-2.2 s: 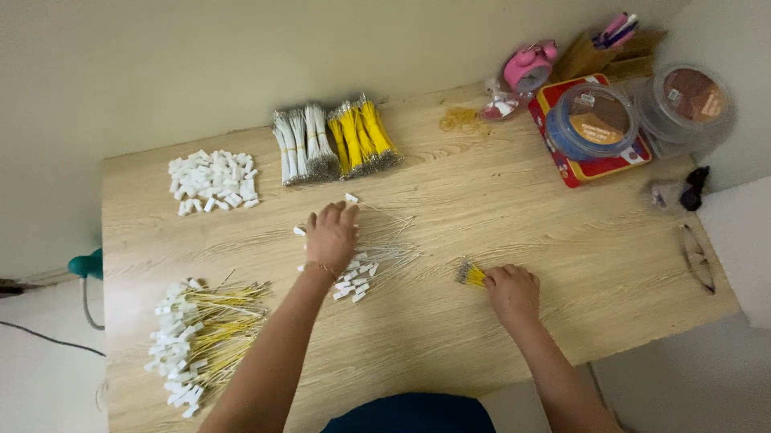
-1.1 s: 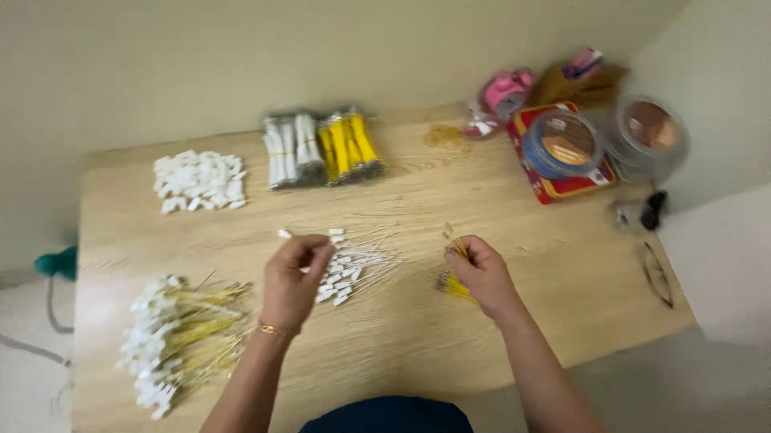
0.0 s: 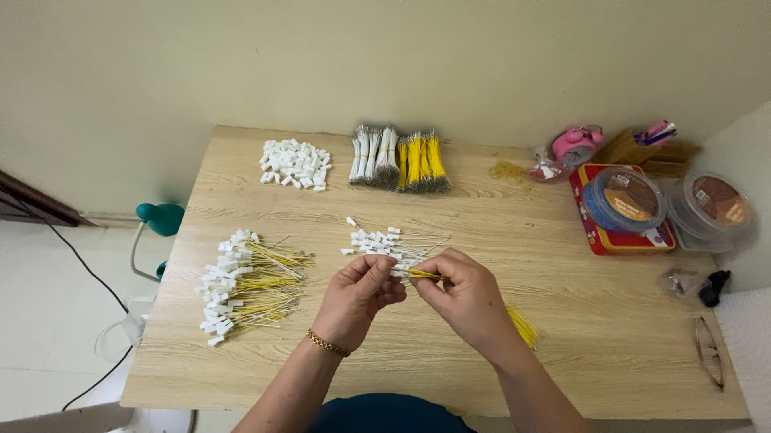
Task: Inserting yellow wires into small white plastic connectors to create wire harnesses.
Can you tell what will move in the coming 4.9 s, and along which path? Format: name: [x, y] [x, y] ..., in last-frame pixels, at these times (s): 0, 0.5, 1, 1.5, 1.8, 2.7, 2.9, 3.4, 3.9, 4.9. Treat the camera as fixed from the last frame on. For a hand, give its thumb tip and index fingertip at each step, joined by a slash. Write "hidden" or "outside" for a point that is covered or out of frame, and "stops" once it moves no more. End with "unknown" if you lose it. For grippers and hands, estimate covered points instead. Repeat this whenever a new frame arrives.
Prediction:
small bunch of yellow wires: [426, 275] [427, 275] [401, 299] [438, 275] [437, 271] [460, 233] [450, 238] [445, 257] [436, 270] [421, 271]
white connector with wire: [398, 272] [401, 276] [388, 312] [379, 344] stops
white connector with wire: hidden hidden hidden hidden hidden [395, 230] [402, 239] [396, 257] [401, 263] [392, 280]
left hand: [385, 261]/[392, 264] [389, 266]/[393, 271] [386, 299]/[384, 305] [366, 309]/[363, 305] [387, 234]/[388, 226] [409, 222]/[408, 215] [410, 234]/[406, 225] [388, 257]/[393, 248] [392, 264]/[402, 255] [388, 269]/[391, 268]
right hand: [416, 285]/[411, 276] [417, 282]/[417, 279] [398, 305]/[406, 309] [435, 276]/[430, 278] [437, 275]/[436, 278] [450, 240]/[448, 238] [430, 243]/[430, 238] [429, 267]/[427, 260] [426, 278]/[421, 267] [417, 281]/[413, 276]

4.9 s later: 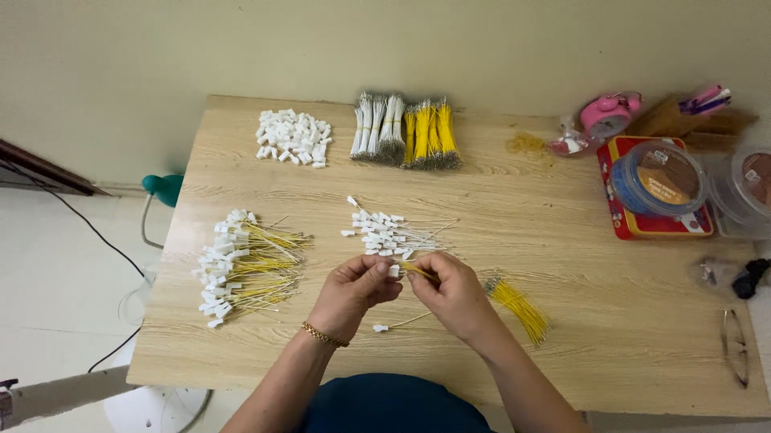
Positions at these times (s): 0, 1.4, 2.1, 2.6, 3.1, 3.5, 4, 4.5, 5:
small bunch of yellow wires: [418, 269] [416, 270] [447, 248] [452, 271] [451, 269] [448, 262] [423, 284] [440, 274] [459, 269]
white connector with wire: [394, 271] [384, 327] stops
white connector with wire: [347, 233] [351, 235] [398, 234] [404, 248] [405, 251] [410, 255] [395, 287] [378, 312] [378, 312]
left hand: [383, 265]/[387, 264] [351, 238]/[349, 232] [393, 239]/[392, 225] [391, 254]/[398, 241] [394, 254]/[403, 244] [404, 258]/[408, 249] [393, 278]/[387, 267] [369, 213]/[369, 207] [408, 255]/[408, 247]
right hand: [413, 281]/[409, 275] [413, 274]/[407, 269] [430, 254]/[425, 244] [436, 275]/[430, 271] [437, 274]/[430, 270] [436, 267]/[436, 268] [416, 290]/[417, 293] [436, 281]/[439, 271] [449, 267]/[447, 267]

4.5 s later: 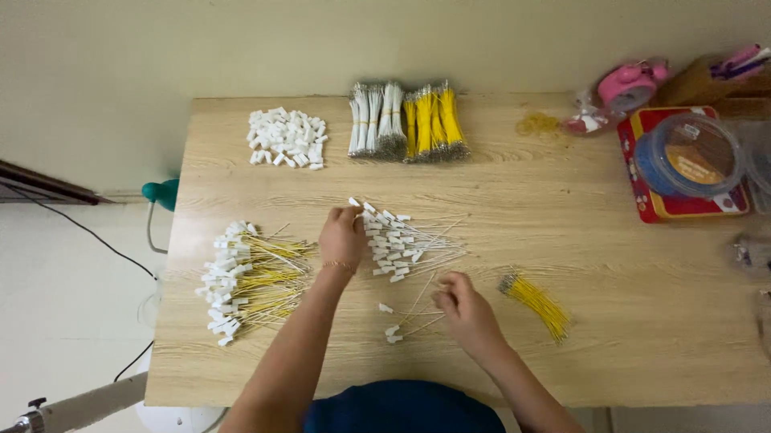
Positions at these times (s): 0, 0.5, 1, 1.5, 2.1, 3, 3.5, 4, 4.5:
small bunch of yellow wires: [441, 286] [462, 280] [458, 282] [460, 288] [441, 319] [446, 345] [448, 326] [419, 312] [470, 294]
white connector with wire: hidden hidden [410, 258] [408, 274] [411, 318] [402, 335] [410, 323] [399, 313] hidden
left hand: [359, 220]/[359, 212] [407, 257]/[406, 249] [406, 256]/[407, 247] [422, 282]/[417, 262] [402, 311]/[409, 302] [407, 328]/[403, 300] [413, 321]/[407, 297] [408, 320]/[403, 307] [416, 275]/[410, 269]
right hand: [438, 294]/[440, 282] [450, 279]/[448, 278] [450, 285]/[453, 284] [448, 296]/[448, 287] [432, 326]/[424, 316] [438, 354]/[430, 348] [436, 339]/[429, 327] [425, 323]/[422, 324] [467, 298]/[463, 293]

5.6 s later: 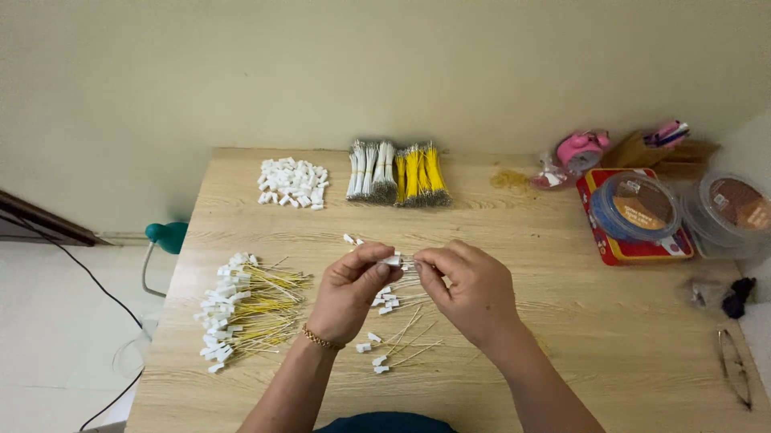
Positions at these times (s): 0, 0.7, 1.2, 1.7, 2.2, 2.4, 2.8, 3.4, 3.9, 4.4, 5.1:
white connector with wire: [393, 261] [396, 268] [402, 275] [393, 272] [372, 319] [372, 319] [372, 319] [372, 319] [372, 319] hidden hidden
white connector with wire: hidden hidden hidden hidden [350, 214] [350, 214] [350, 214] [352, 228] [376, 255] [399, 296] [411, 286]
single yellow wire: hidden hidden hidden hidden hidden hidden hidden [486, 277] [430, 265] [426, 291] [430, 287]
left hand: [385, 267]/[389, 251] [391, 271]/[394, 255] [399, 279]/[400, 263] [391, 275]/[391, 264] [364, 312]/[363, 302] [361, 312]/[361, 302] [346, 262]/[348, 258] [345, 235]/[348, 229] [383, 264]/[378, 252] [386, 288]/[393, 278] [394, 281]/[397, 275]
right hand: [421, 266]/[420, 266] [427, 273]/[421, 265] [421, 276]/[421, 278] [412, 272]/[414, 277] [506, 299]/[508, 303] [492, 298]/[501, 313] [504, 310]/[509, 320] [489, 288]/[486, 278] [425, 277]/[425, 270] [423, 297]/[422, 294] [422, 291]/[421, 290]

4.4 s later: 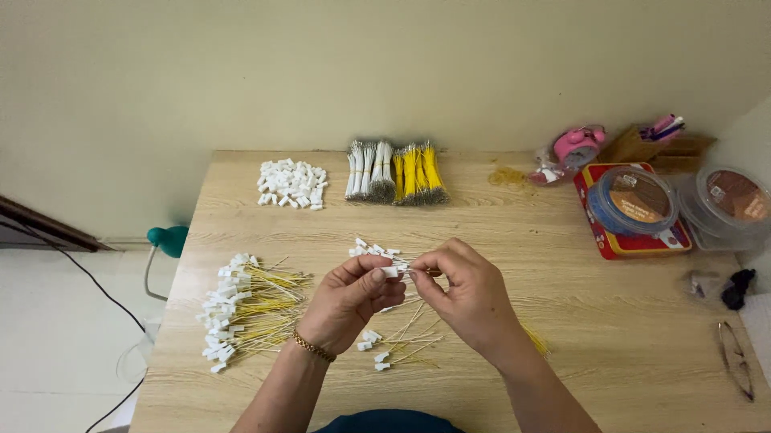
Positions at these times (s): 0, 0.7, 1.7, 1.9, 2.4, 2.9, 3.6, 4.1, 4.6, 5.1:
small bunch of yellow wires: hidden hidden hidden hidden [489, 294] [508, 271] [521, 280] [496, 260] [427, 262] [423, 263]
white connector with wire: hidden hidden hidden hidden hidden [377, 216] [365, 251] [390, 262] [389, 271] [385, 275]
left hand: [381, 270]/[388, 261] [389, 264]/[392, 259] [365, 243]/[365, 237] [386, 235]/[386, 227] [391, 233]/[389, 231] [384, 220]/[385, 208] [372, 254]/[374, 244] [394, 268]/[395, 256] [382, 269]/[388, 261] [374, 272]/[381, 262]
right hand: [416, 276]/[414, 274] [415, 271]/[414, 271] [386, 322]/[390, 319] [430, 285]/[429, 295] [487, 305]/[494, 301] [514, 283]/[509, 273] [509, 281]/[509, 287] [488, 262]/[485, 267] [408, 276]/[412, 271] [410, 275]/[407, 277]

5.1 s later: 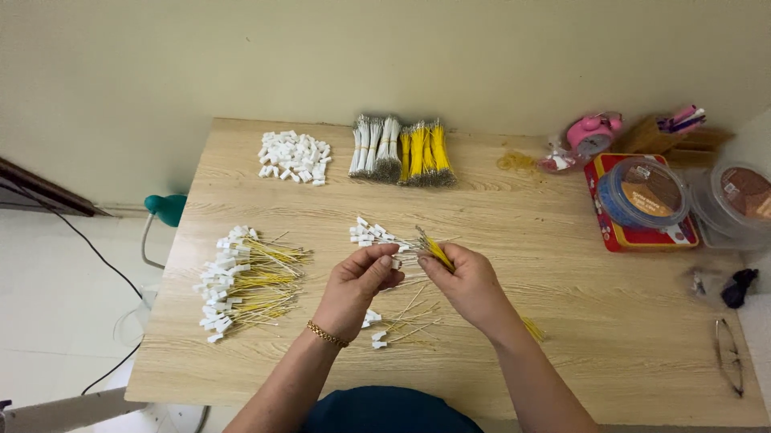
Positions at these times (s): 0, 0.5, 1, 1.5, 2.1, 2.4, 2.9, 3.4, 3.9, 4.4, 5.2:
small bunch of yellow wires: [438, 253] [435, 257] [435, 257] [432, 257] [404, 272] [398, 276] [393, 272] [437, 251] [450, 250] [444, 244] [435, 284]
white connector with wire: [396, 262] [401, 264] [400, 262] [406, 267] [394, 280] [388, 284] [385, 280] hidden hidden hidden hidden
white connector with wire: hidden hidden hidden hidden hidden hidden hidden hidden hidden [393, 230] [405, 285]
left hand: [386, 258]/[393, 249] [389, 260]/[397, 249] [389, 261]/[397, 248] [398, 265]/[402, 254] [394, 276]/[394, 276] [386, 282]/[387, 282] [384, 278]/[385, 278] [382, 264]/[381, 260] [391, 239]/[388, 239] [397, 236]/[400, 224] [392, 283]/[401, 281]
right hand: [424, 263]/[421, 266] [424, 268]/[423, 266] [428, 267]/[424, 270] [426, 275]/[426, 277] [401, 283]/[407, 283] [394, 286]/[397, 283] [391, 280]/[396, 282] [430, 258]/[431, 262] [443, 250]/[442, 257] [429, 250]/[432, 250] [428, 296]/[425, 285]

